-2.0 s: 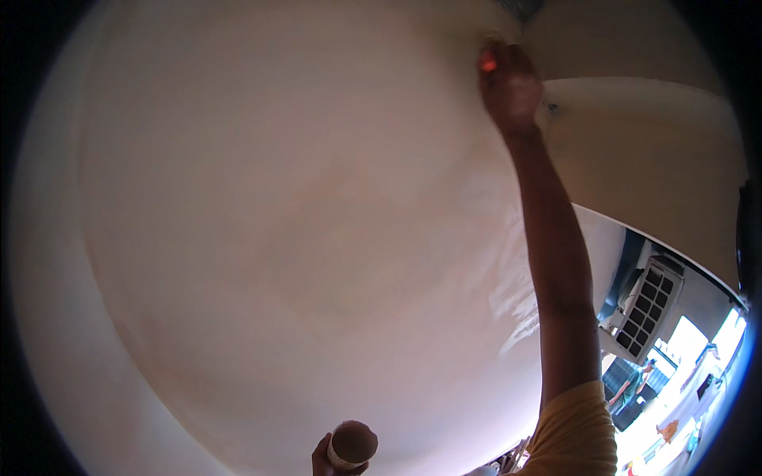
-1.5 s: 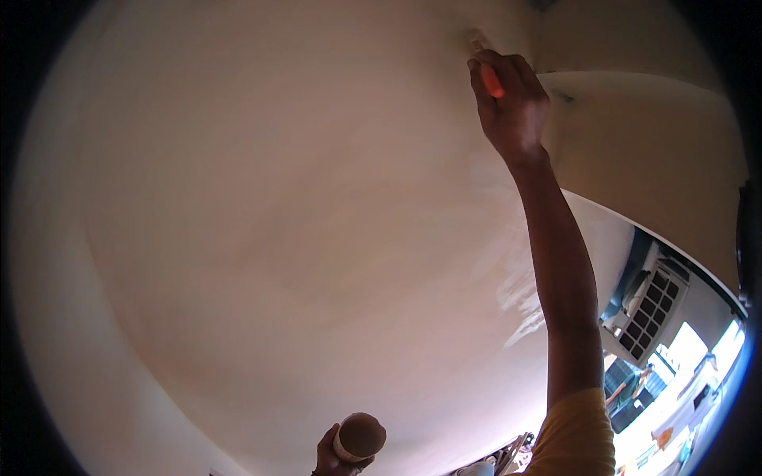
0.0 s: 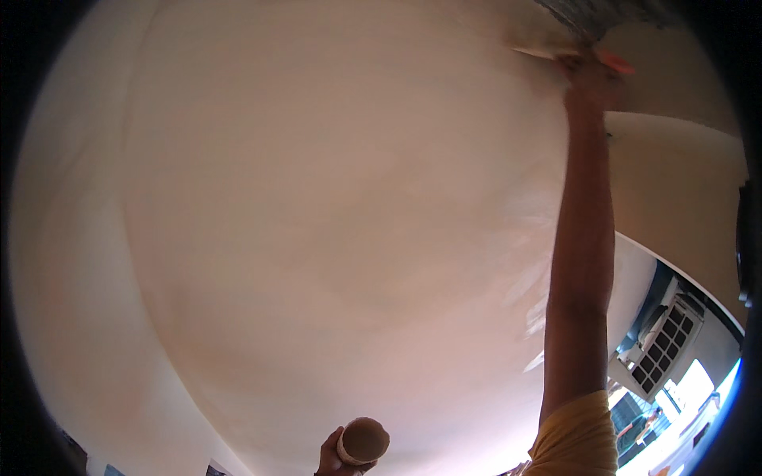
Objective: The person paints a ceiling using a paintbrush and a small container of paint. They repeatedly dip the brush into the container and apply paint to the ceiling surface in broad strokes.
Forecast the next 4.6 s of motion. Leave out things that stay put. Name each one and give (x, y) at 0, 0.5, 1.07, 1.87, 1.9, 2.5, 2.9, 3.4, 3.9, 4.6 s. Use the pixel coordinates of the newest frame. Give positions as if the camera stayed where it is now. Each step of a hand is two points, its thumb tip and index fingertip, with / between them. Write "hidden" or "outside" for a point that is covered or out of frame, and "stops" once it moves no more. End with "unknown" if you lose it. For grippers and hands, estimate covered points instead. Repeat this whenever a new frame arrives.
paintbrush with orange-tipped handle: (568, 55) (539, 53) (485, 56) (501, 421) (498, 424) (433, 436) (417, 431) (425, 429) (440, 433) (448, 438)
small round paint container: (362, 441) (355, 438) (360, 440) (388, 452) (389, 452) (391, 451) (391, 447) (390, 446) (388, 446) (395, 446)
left hand: (344, 430)/(363, 425) (338, 437)/(354, 426) (337, 427)/(359, 424) (360, 428)/(388, 431) (361, 428)/(388, 431) (364, 427)/(389, 429) (365, 423)/(388, 424) (362, 421)/(388, 423) (364, 423)/(386, 425) (368, 426)/(392, 429)
right hand: (591, 40)/(577, 33) outside (483, 68)/(484, 51) (539, 403)/(539, 396) (537, 407)/(536, 401) (450, 436)/(454, 429) (417, 435)/(423, 426) (442, 426)/(444, 419) (474, 421)/(469, 421) (488, 427)/(464, 433)

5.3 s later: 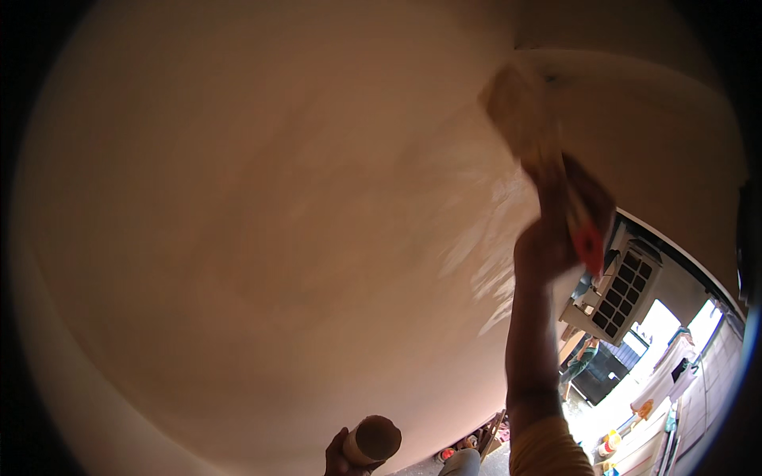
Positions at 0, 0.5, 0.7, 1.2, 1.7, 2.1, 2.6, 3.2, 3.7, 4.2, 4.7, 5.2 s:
paintbrush with orange-tipped handle: (544, 157) outside (495, 12) outside (462, 63) (503, 62) (438, 45) (541, 16) outside outside outside outside
small round paint container: (371, 441) (343, 442) (341, 442) (343, 444) (342, 450) (343, 451) (344, 451) (340, 451) (343, 450) (332, 448) (322, 448) (321, 454)
left hand: (343, 431)/(366, 427) (315, 435)/(340, 430) stops
right hand: (550, 175)/(571, 174) (471, 2)/outside (486, 1)/outside outside (457, 64)/(472, 51) (490, 59)/(507, 57) (445, 44)/(451, 39) (514, 8)/(522, 7) outside outside outside unknown

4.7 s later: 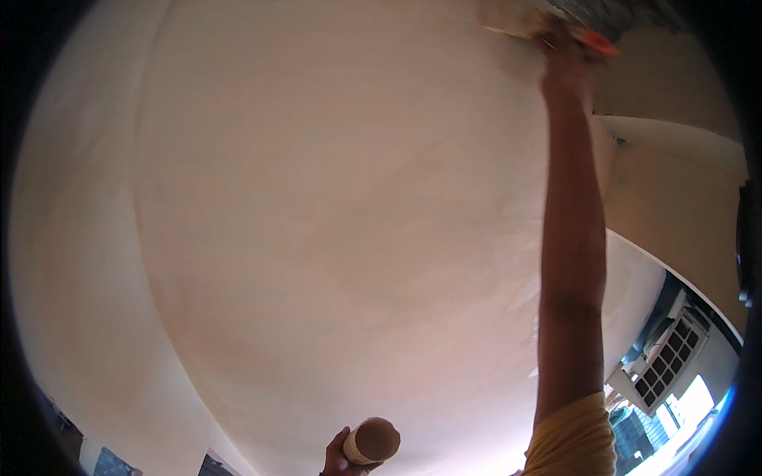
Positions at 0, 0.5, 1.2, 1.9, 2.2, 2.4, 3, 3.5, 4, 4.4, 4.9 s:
paintbrush with orange-tipped handle: (548, 27) outside outside outside outside (267, 17) (629, 140) (174, 61) (527, 34) (402, 222) (512, 401)
small round paint container: (371, 441) (368, 447) (343, 447) (342, 446) (340, 447) (337, 448) (351, 464) (331, 462) (363, 451) (368, 450) (386, 459)
left hand: (346, 434)/(368, 428) (342, 435)/(367, 431) (314, 442)/(336, 433) (312, 441)/(335, 433) (311, 438)/(336, 431) (309, 437)/(336, 432) (325, 450)/(353, 449) (303, 446)/(335, 445) (334, 437)/(361, 435) (343, 434)/(369, 434) (362, 440)/(390, 442)
right hand: (547, 22)/(554, 23) outside outside outside outside (307, 11)/(306, 2) (615, 119)/(622, 120) (200, 67)/(204, 39) (508, 1)/(514, 3) (402, 219)/(412, 209) (529, 400)/(534, 391)

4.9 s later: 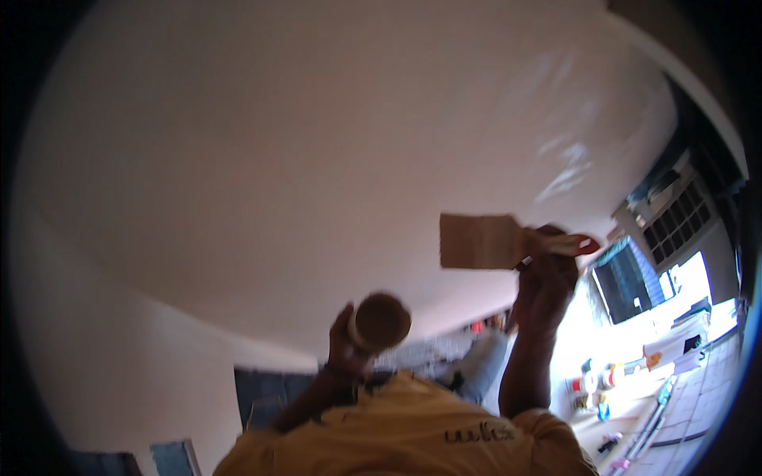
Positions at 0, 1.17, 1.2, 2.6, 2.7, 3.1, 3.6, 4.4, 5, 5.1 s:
paintbrush with orange-tipped handle: (514, 243) (421, 309) (421, 309) (459, 273) (482, 249) (653, 61) outside hidden hidden hidden
small round paint container: (379, 322) (395, 315) (395, 315) (402, 309) (401, 309) (410, 318) (399, 311) stops
right hand: (538, 244)/(543, 229) (409, 315)/(415, 301) (409, 315)/(414, 301) (494, 266)/(483, 271) (516, 247)/(507, 249) (642, 41)/(663, 37) outside unknown

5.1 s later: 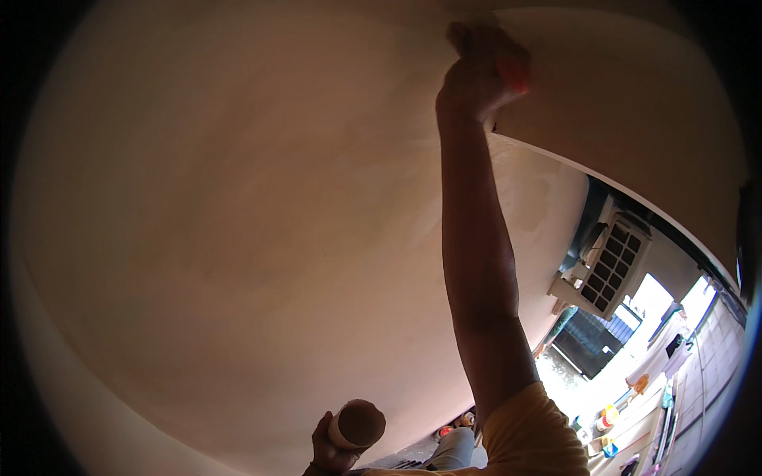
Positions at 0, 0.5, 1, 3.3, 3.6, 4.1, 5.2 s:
paintbrush with orange-tipped handle: (500, 54) (515, 69) (515, 54) outside outside (484, 94) (555, 133)
small round paint container: (357, 425) (358, 424) (362, 425) (377, 427) (374, 425) (377, 429) (369, 431)
left hand: (325, 413)/(354, 408) (326, 411)/(356, 406) (330, 413)/(363, 406) (348, 411)/(379, 409) (345, 412)/(377, 409) (348, 414)/(376, 412) (340, 414)/(368, 413)
right hand: (496, 37)/(500, 27) (511, 65)/(511, 54) (515, 46)/(517, 33) outside outside (494, 104)/(477, 90) (560, 147)/(563, 132)

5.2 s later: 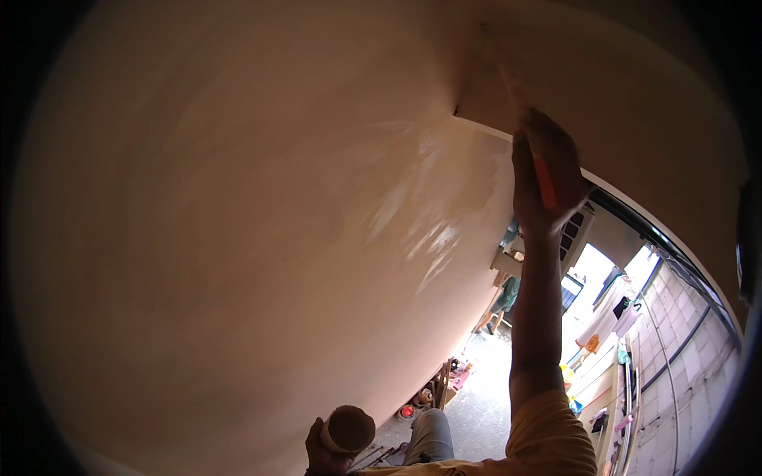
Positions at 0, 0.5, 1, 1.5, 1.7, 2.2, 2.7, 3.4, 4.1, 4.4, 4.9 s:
paintbrush with orange-tipped handle: (526, 121) (595, 96) (539, 176) (520, 138) (513, 90) (600, 99) (644, 106) (549, 91) (508, 47) (486, 73) (517, 52)
left hand: (315, 419)/(341, 413) (315, 418)/(345, 413) (314, 419)/(340, 413) (347, 433)/(349, 416) (368, 441)/(352, 416) (316, 425)/(339, 416) (312, 423)/(334, 415) (311, 423)/(334, 415) (309, 420)/(333, 413) (305, 424)/(330, 416) (311, 416)/(338, 410)
right hand: (530, 135)/(536, 121) (612, 108)/(604, 82) (567, 226)/(558, 206) (535, 162)/(520, 147) (519, 107)/(514, 102) (613, 108)/(602, 99) (640, 106)/(629, 97) (542, 99)/(539, 102) (481, 60)/(496, 53) (480, 96)/(489, 88) (537, 66)/(536, 59)

